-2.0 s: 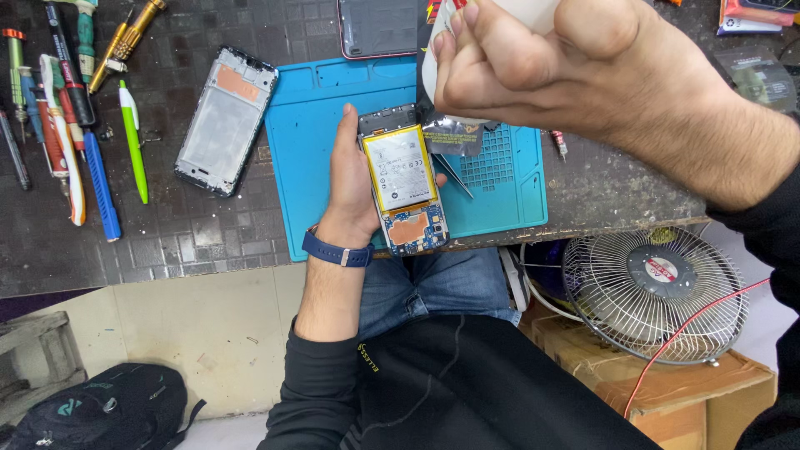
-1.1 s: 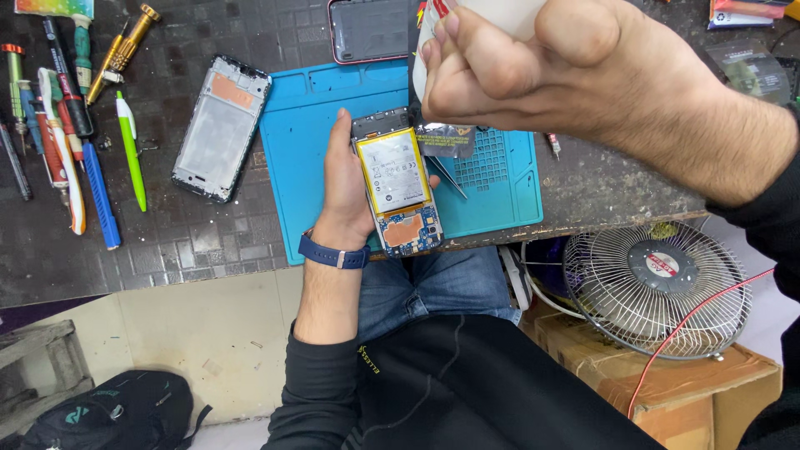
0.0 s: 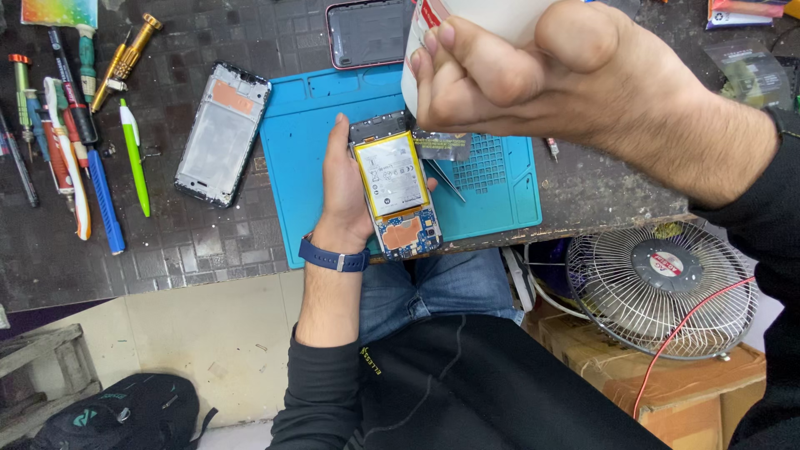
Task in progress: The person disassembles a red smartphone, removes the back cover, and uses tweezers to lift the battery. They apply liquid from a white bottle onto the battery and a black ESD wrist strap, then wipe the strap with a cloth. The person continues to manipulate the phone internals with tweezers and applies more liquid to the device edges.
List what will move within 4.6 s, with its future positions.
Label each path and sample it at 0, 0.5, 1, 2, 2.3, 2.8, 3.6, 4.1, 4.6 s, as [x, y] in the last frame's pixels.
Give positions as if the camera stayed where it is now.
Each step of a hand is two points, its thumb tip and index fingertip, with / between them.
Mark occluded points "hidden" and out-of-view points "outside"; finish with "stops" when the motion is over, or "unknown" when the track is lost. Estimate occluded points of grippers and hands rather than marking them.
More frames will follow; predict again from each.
white plastic cleaner bottle: [475, 44] [479, 41] [475, 38] [689, 153] [686, 167] [708, 135] [526, 34] [526, 42] [529, 49]
black ESD Plus plastic card: [440, 143] [440, 147] [442, 149] [439, 72] [438, 70] [437, 70] [432, 58] stops
right hand: [480, 36]/[430, 48] [464, 46]/[438, 58] [470, 43]/[431, 54] [624, 188]/[763, 163] [626, 218]/[703, 246] [714, 157]/[696, 93] [508, 57]/outside [487, 77]/[502, 6] [494, 79]/[521, 0]

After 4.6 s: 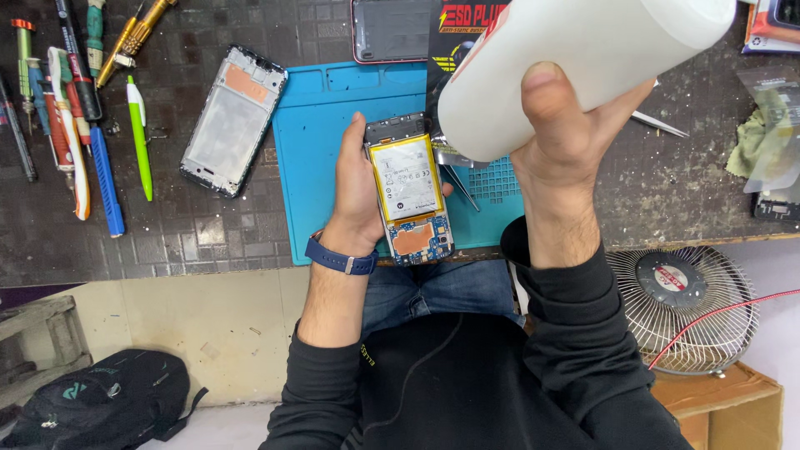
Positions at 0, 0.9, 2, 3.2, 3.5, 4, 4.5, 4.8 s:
opened smartphone with yellow-edged battery: [408, 189] [407, 189] [405, 187] [415, 199] [417, 201] [416, 196] [422, 244] [436, 320]
white plastic cleaner bottle: [575, 63] [609, 64] [795, 69] [743, 72] stops
black ESD Plus plastic card: [452, 56] [461, 68] [463, 74] [452, 89] [469, 99] [472, 94] [501, 131] [489, 240]
left hand: [356, 116]/[430, 130] [355, 118]/[429, 129] [354, 115]/[429, 132] [381, 119]/[441, 123] [386, 124]/[440, 126] [379, 124]/[436, 122] [373, 163]/[447, 167] [394, 241]/[457, 238]
right hand: [533, 91]/[567, 6] [649, 69]/[602, 14] outside/[762, 64] [447, 148]/[453, 155] [448, 153]/[442, 146] [446, 153]/[434, 140] [460, 195]/[449, 172] [464, 272]/[456, 256]

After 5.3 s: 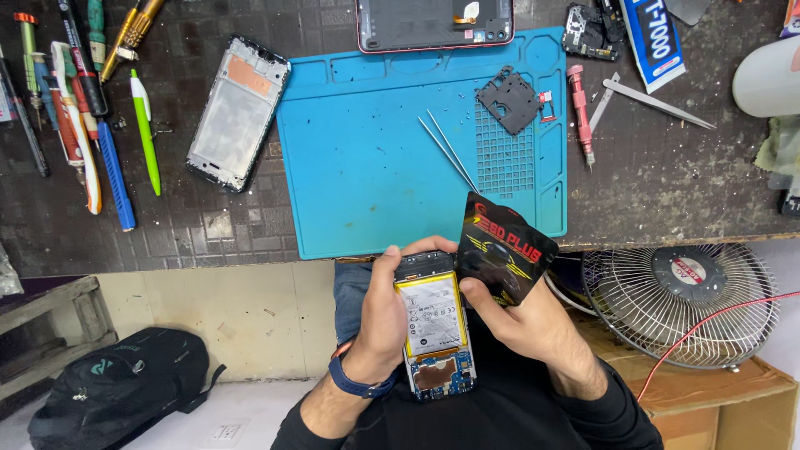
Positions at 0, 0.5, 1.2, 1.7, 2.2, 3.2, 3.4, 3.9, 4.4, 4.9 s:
opened smartphone with yellow-edged battery: [432, 325] [437, 328] [437, 326] [438, 323] [440, 325] [454, 333] [456, 327] [463, 326] [457, 318] [449, 238]
black ESD Plus plastic card: [502, 249] [502, 285] [515, 307] [520, 280] [541, 297] [603, 353] [566, 348] [567, 267] [531, 201] [605, 191]
left hand: [393, 247]/[452, 248] [397, 249]/[456, 253] [399, 245]/[459, 255] [401, 246]/[460, 255] [403, 247]/[463, 255] [409, 275]/[498, 281] [420, 268]/[495, 265] [426, 266]/[494, 274] [422, 266]/[435, 243] [481, 265]/[422, 215]
right hand: [466, 284]/[462, 270] [471, 305]/[467, 294] [477, 321]/[476, 311] [473, 294]/[471, 281] [478, 305]/[477, 298] [532, 339]/[517, 302] [530, 317]/[515, 288] [504, 296]/[504, 286] [504, 270]/[499, 256] [502, 241]/[507, 229]

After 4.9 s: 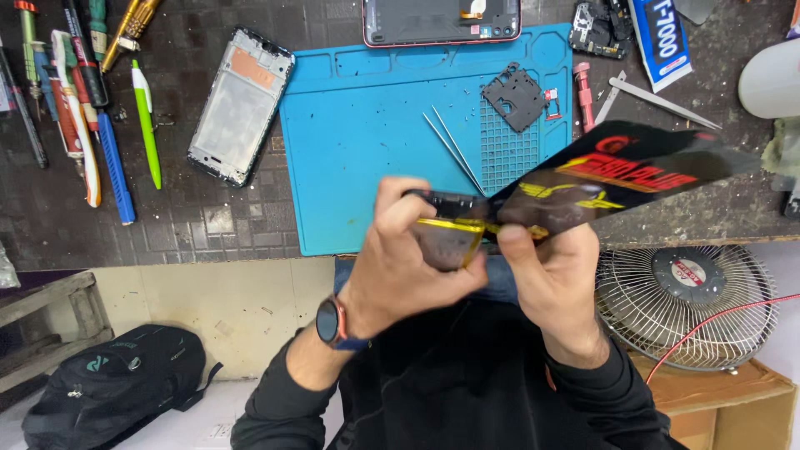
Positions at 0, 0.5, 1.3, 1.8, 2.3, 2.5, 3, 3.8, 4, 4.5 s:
opened smartphone with yellow-edged battery: [450, 228] [428, 159] [429, 180] [425, 186] [423, 181] [420, 182] stops
black ESD Plus plastic card: [612, 177] [558, 257] [586, 230] [593, 200] [673, 187] [702, 105] [620, 103] stops
thin metal tweezers: [452, 150] [452, 150] [452, 150] [452, 150] [452, 150] [452, 150] [454, 139] [546, 259] [554, 253] [549, 260]
left hand: [482, 255]/[423, 203] [483, 162]/[430, 160] [465, 191]/[411, 163] [446, 194]/[408, 176] [436, 197]/[404, 166] [434, 200]/[405, 171] [433, 209]/[401, 168] [436, 206]/[401, 172] stops
right hand: [504, 232]/[510, 219] [480, 204]/[498, 177] [478, 201]/[485, 199] [485, 198]/[491, 197] [557, 195]/[556, 181] [617, 166]/[659, 155] [463, 172]/[471, 145] [491, 246]/[533, 240] [494, 238]/[530, 229] [472, 222]/[505, 221]

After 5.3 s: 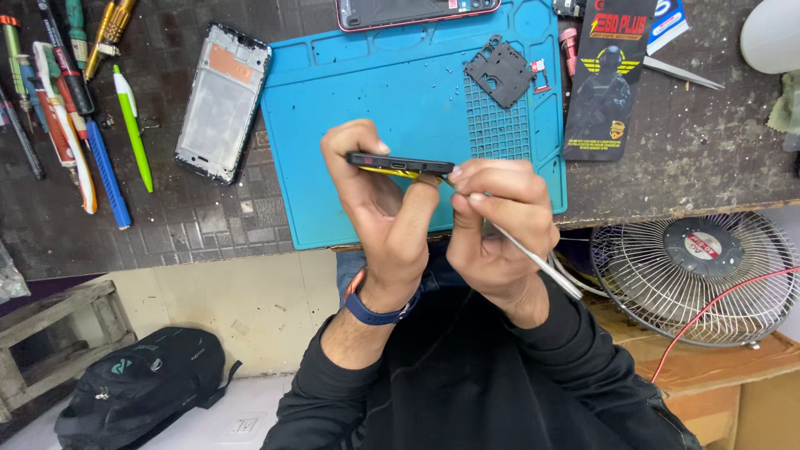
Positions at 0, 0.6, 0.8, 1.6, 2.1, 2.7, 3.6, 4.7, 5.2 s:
opened smartphone with yellow-edged battery: [400, 166] [398, 175] [395, 170] [387, 155] [366, 164] [352, 147] [337, 157] [334, 154] [329, 154]
thin metal tweezers: [512, 240] [526, 204] [508, 222] [517, 187] [479, 206] [479, 193] [456, 214] [470, 192] [447, 213]
left hand: [423, 184]/[384, 159] [420, 187]/[379, 169] [420, 186]/[379, 169] [441, 157]/[374, 149] [411, 169]/[348, 156] [396, 157]/[337, 138] [371, 168]/[311, 147] [370, 162]/[303, 142] [360, 162]/[299, 144]
right hand: [453, 191]/[481, 197] [449, 180]/[480, 177] [440, 172]/[470, 181] [450, 161]/[472, 160] [418, 169]/[441, 173] [417, 167]/[442, 169] [406, 170]/[422, 180] [419, 181]/[448, 177] [396, 175]/[426, 184]

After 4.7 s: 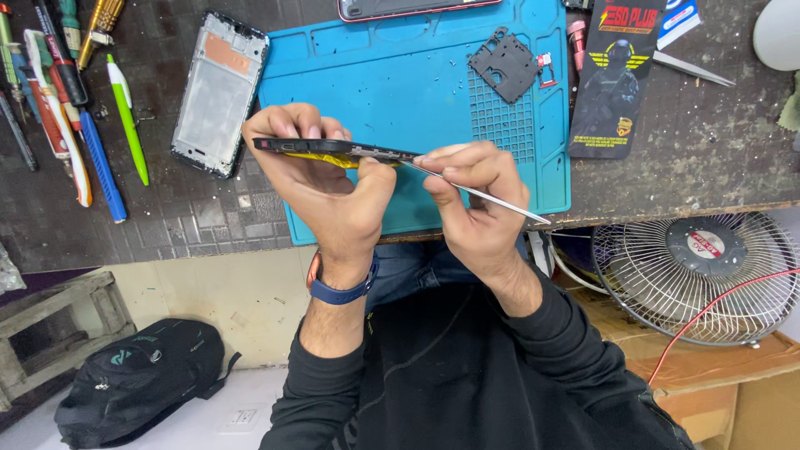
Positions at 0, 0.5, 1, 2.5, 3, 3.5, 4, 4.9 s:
opened smartphone with yellow-edged battery: [335, 150] [329, 150] [332, 144] [364, 153] [388, 159] [391, 160] stops
thin metal tweezers: [475, 191] [452, 213] [455, 211] [480, 207] [522, 204] [501, 189] [499, 181] [461, 239]
left hand: [371, 159]/[303, 138] [362, 158]/[299, 140] [367, 156]/[301, 135] [416, 157]/[343, 144] [452, 162]/[368, 152] [461, 161]/[368, 152] [470, 160]/[373, 149] [453, 157]/[376, 153]
right hand: [422, 178]/[451, 175] [398, 172]/[429, 182] [401, 180]/[430, 183] [423, 182]/[447, 179] [461, 188]/[496, 182] [433, 182]/[464, 184] [451, 173]/[479, 178] [414, 190]/[442, 214]

